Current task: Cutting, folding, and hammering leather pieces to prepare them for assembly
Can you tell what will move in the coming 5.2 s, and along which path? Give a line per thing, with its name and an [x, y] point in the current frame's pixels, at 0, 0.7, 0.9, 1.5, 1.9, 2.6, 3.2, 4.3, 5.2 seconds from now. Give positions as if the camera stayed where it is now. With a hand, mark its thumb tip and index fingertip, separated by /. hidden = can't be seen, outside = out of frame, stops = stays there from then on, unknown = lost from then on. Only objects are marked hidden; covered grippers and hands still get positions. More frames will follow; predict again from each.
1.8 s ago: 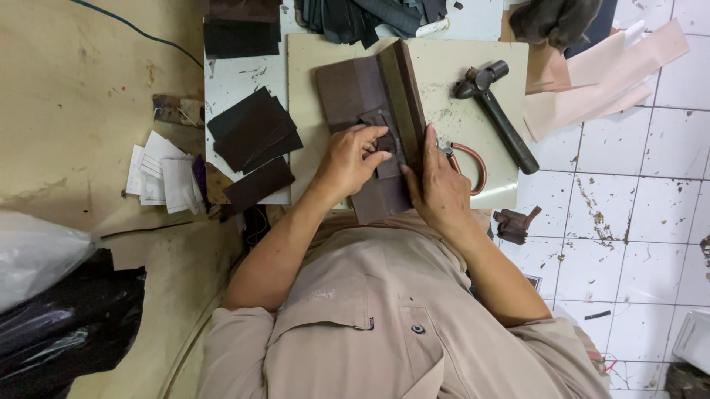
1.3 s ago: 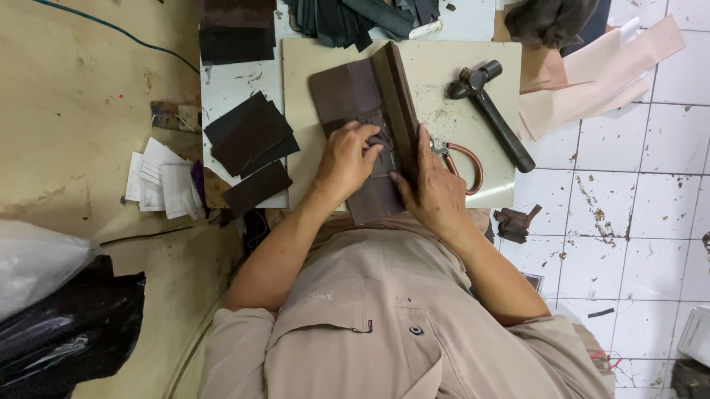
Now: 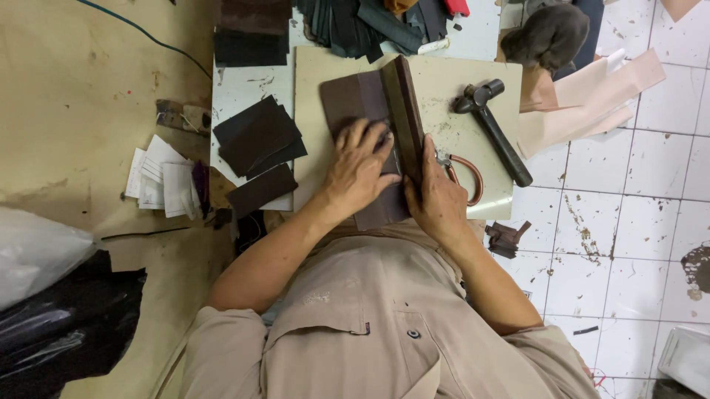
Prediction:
brown hinged folding board: [375, 135] [375, 137] [375, 137] [373, 141] [365, 139] [365, 149] [374, 148] stops
small brown leather piece: [386, 150] hidden hidden hidden hidden hidden [397, 153] [407, 153] [473, 118]
ball-peen hammer: [495, 130] [495, 130] [495, 130] [495, 130] [495, 130] [495, 130] [495, 130] [492, 127] [511, 132]
left hand: [396, 180]/[391, 141] [392, 180]/[391, 141] [394, 181]/[390, 144] [392, 180]/[386, 156] [386, 212]/[382, 146] [370, 155]/[362, 109] [420, 152]/[395, 143] [389, 149]/[400, 113] [465, 114]/[480, 89]
right hand: [406, 183]/[429, 135] [396, 174]/[423, 115] [409, 193]/[417, 140] [397, 206]/[403, 157] [360, 207]/[382, 171] [393, 214]/[400, 132] [424, 199]/[436, 148] [487, 131]/[514, 102] [525, 127]/[527, 112]

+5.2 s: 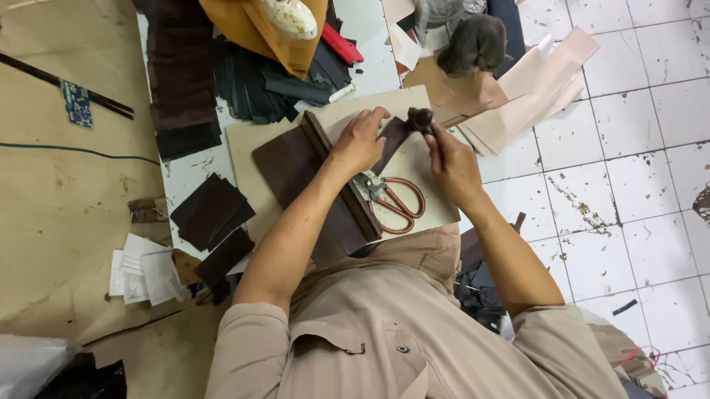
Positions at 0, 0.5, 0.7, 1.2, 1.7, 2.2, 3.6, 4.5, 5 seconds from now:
small brown leather piece: [390, 141] [388, 141] [388, 139] [389, 140] [388, 141] [388, 144] [387, 144] [395, 139] [226, 202]
ball-peen hammer: [433, 142] [425, 148] [419, 151] [409, 170] [403, 178] [409, 162] [420, 147] [432, 138] [415, 154]
left hand: [382, 140]/[387, 116] [381, 145]/[381, 123] [379, 145]/[381, 124] [371, 142]/[373, 124] [370, 137]/[372, 122] [369, 136]/[372, 122] [383, 152]/[369, 132] [387, 140]/[382, 137] [216, 208]/[207, 204]
right hand: [427, 138]/[426, 124] [419, 142]/[420, 131] [412, 149]/[413, 135] [404, 168]/[404, 154] [396, 178]/[394, 164] [404, 159]/[403, 149] [415, 143]/[415, 138] [423, 136]/[423, 130] [397, 155]/[403, 138]

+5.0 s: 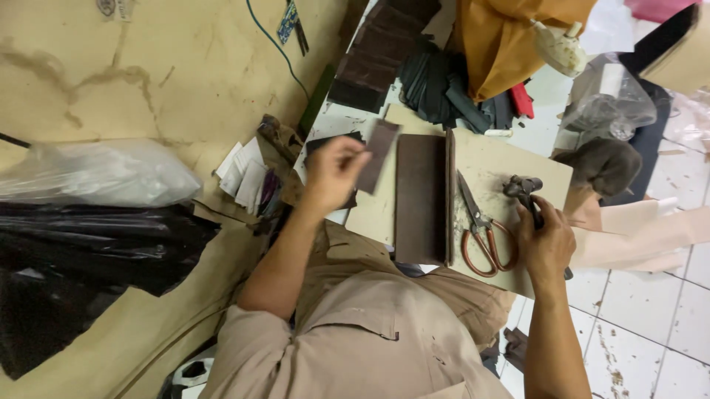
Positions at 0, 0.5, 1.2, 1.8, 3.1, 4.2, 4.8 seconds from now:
small brown leather piece: [377, 156] [320, 152] [375, 116] [399, 112] stops
ball-peen hammer: [536, 217] [524, 215] stops
left hand: [367, 156]/[362, 149] [311, 153]/[307, 150] [367, 117]/[362, 113] [399, 134]/[390, 133] [408, 145]/[402, 145] stops
right hand: [520, 208]/[534, 197] [510, 206]/[525, 200] [509, 204]/[524, 197] [510, 202]/[524, 195] stops

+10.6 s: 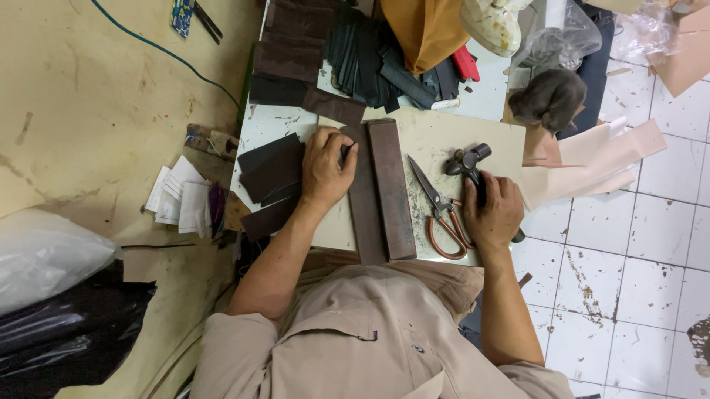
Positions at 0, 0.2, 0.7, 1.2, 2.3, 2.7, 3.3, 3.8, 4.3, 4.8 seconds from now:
wide dark brown leather piece: [272, 168] [272, 168] [272, 168] [272, 168] [272, 168] [279, 170] [289, 172] [290, 169] [290, 171] [342, 232]
left hand: [354, 145]/[348, 146] [354, 146]/[348, 146] [357, 145]/[350, 145] [360, 142]/[355, 142] [361, 141]/[357, 143] [312, 142]/[301, 131] [291, 162]/[279, 147] [292, 159]/[279, 145] [291, 159]/[280, 148] [335, 269]/[338, 265]
right hand: [468, 181]/[482, 173] [469, 181]/[482, 173] [469, 180]/[482, 173] [471, 177]/[484, 168] [470, 177]/[484, 170] [469, 182]/[483, 175] [424, 208]/[436, 193] [369, 232]/[398, 191] [369, 230]/[395, 194] [363, 244]/[356, 249]

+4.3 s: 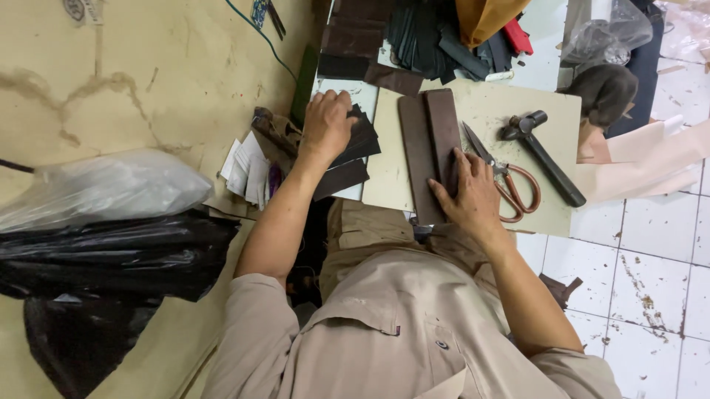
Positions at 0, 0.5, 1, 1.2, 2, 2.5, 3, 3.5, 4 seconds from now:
small brown leather piece: [393, 79] [393, 79] [393, 79] [393, 79] [393, 79] [393, 79] [393, 79] [402, 75] [373, 74]
wide dark brown leather piece: [355, 133] [414, 170] [438, 169] [448, 164] [440, 159] [438, 166] [433, 164] [432, 166] [436, 154]
narrow dark brown leather piece: [341, 178] [341, 178] [341, 178] [349, 174] [374, 136] [386, 113] [388, 68] [387, 74] [368, 77]
left hand: [356, 123]/[348, 111] [405, 207]/[410, 200] [390, 200]/[376, 162] [338, 194]/[338, 172] [360, 145]/[362, 134] [381, 110]/[379, 105] [391, 71]/[393, 60] [392, 78]/[388, 70] [437, 162]/[428, 115]
right hand: [431, 185]/[456, 151] [432, 183]/[424, 191] [451, 182]/[451, 188] [460, 175]/[460, 184] [453, 173]/[452, 178] [449, 181]/[450, 184] [446, 179]/[445, 181] [446, 181]/[444, 182] [447, 173]/[445, 174]

